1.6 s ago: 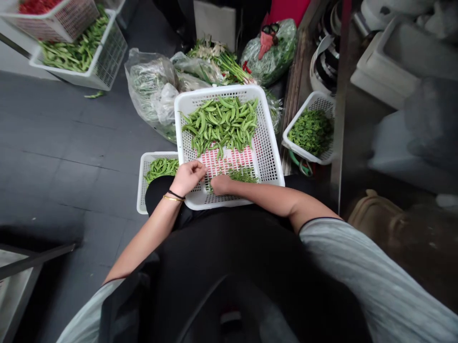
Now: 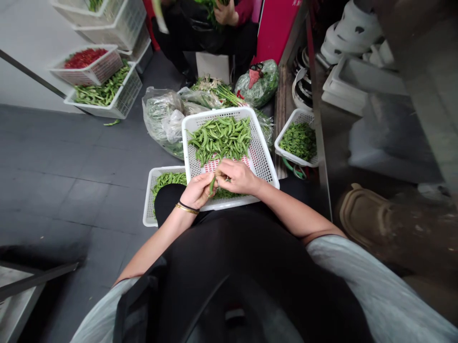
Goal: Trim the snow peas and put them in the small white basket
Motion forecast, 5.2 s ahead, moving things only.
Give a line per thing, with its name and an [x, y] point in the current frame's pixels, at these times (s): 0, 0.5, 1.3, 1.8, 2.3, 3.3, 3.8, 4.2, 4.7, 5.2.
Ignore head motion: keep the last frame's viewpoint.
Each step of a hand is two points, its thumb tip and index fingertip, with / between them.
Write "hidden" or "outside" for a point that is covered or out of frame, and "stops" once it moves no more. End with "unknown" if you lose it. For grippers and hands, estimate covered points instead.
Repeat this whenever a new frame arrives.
green snow pea pod: [213, 185] [209, 178] [189, 180] [198, 183] [207, 188] [197, 181] [198, 187] [200, 185] hidden hidden
green snow pea pod: hidden hidden [220, 160] [218, 170] [213, 177] [212, 187] [206, 197] [208, 197] [190, 182] [198, 179]
green snow pea pod: hidden hidden hidden hidden hidden hidden hidden hidden [219, 162] [210, 176]
left hand: [215, 174]/[214, 182] [206, 173]/[205, 171] [189, 168]/[192, 176] [200, 167]/[210, 169] [207, 171]/[215, 168] [212, 179]/[210, 183] [211, 189]/[217, 191] [218, 188]/[214, 192] [189, 172]/[195, 171] [212, 177]/[207, 182]
right hand: [221, 176]/[223, 179] [216, 183]/[221, 187] [221, 165]/[227, 166] [222, 176]/[221, 178] [204, 183]/[210, 185] [217, 195]/[222, 199] [233, 167]/[233, 170] [215, 184]/[217, 183] [218, 163]/[224, 166] [212, 185]/[216, 182]

